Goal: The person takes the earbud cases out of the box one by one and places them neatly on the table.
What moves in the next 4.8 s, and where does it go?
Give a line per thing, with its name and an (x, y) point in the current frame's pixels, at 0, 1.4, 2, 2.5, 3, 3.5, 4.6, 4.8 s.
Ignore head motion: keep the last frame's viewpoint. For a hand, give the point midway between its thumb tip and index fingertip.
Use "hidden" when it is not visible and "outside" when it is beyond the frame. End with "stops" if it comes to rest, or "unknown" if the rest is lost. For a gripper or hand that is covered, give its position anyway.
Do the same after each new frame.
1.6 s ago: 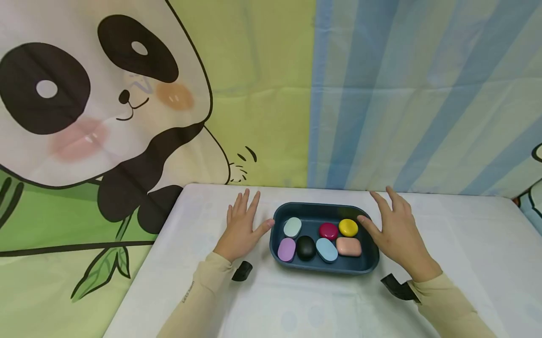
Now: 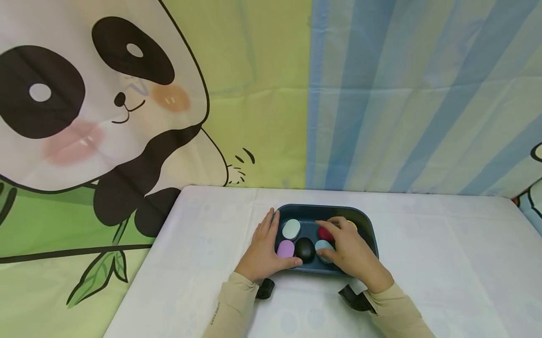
light blue earbud case: (324, 249) (326, 246) (346, 228) (369, 219) (386, 216) (389, 219) (386, 226) (386, 227)
right hand: (314, 237) (318, 247) (339, 226) (363, 216) (380, 213) (382, 217) (380, 225) (381, 223)

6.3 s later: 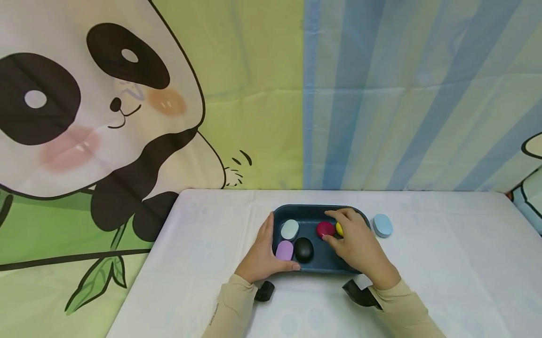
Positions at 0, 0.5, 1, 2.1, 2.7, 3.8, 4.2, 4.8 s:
purple earbud case: (285, 251) (285, 251) (285, 251) (286, 253) (288, 251) (310, 238) (329, 233) (358, 224)
right hand: (324, 226) (300, 235) (283, 245) (277, 257) (280, 255) (301, 239) (320, 233) (349, 223)

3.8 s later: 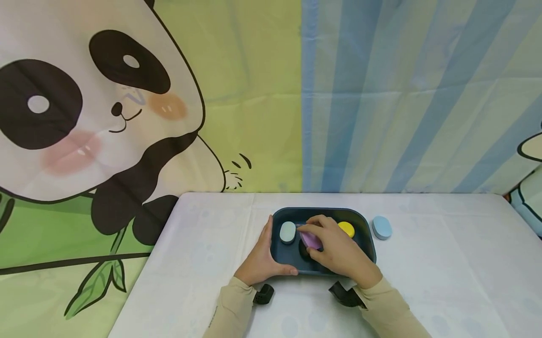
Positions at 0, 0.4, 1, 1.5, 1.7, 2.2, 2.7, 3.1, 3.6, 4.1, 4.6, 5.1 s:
purple earbud case: (310, 240) (328, 235) (357, 225) (380, 219) (385, 218) (395, 218) (400, 221) (400, 224) stops
right hand: (301, 241) (319, 235) (348, 224) (372, 219) (377, 219) (390, 218) (395, 218) (396, 222) (397, 223) (386, 215) (355, 216) (318, 227)

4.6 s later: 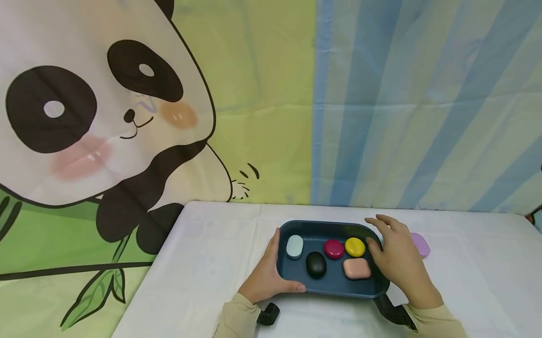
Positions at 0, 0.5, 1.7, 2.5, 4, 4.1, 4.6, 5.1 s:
mint green earbud case: (295, 246) (295, 246) (295, 246) (293, 248) (315, 240) (318, 240) (339, 238) (366, 232)
right hand: (367, 231) (327, 241) (288, 244) (286, 250) (308, 241) (311, 242) (332, 238) (359, 234)

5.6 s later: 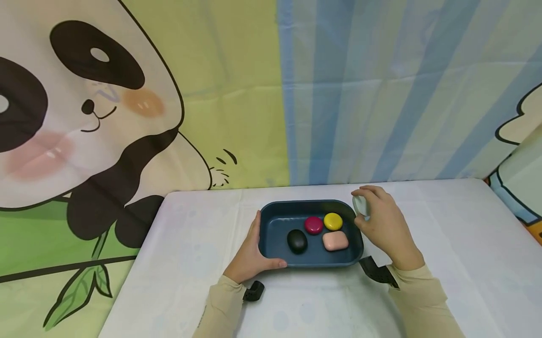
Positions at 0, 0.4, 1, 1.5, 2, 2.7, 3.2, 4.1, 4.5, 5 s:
mint green earbud case: (361, 205) (380, 201) (402, 202) (407, 206) (404, 211) stops
right hand: (356, 205) (377, 201) (397, 202) (405, 206) (403, 210) (386, 199) (349, 204) (299, 232) (291, 237) (288, 243)

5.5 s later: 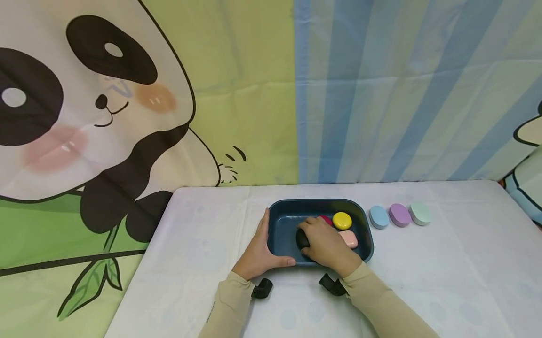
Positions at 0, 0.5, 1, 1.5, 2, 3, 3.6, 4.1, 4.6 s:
black earbud case: (302, 238) (308, 236) (321, 233) (332, 231) (351, 229) (382, 230) (385, 240) stops
right hand: (298, 240) (301, 236) (313, 233) (326, 232) (344, 229) (377, 229) (380, 239) (378, 244) (379, 239)

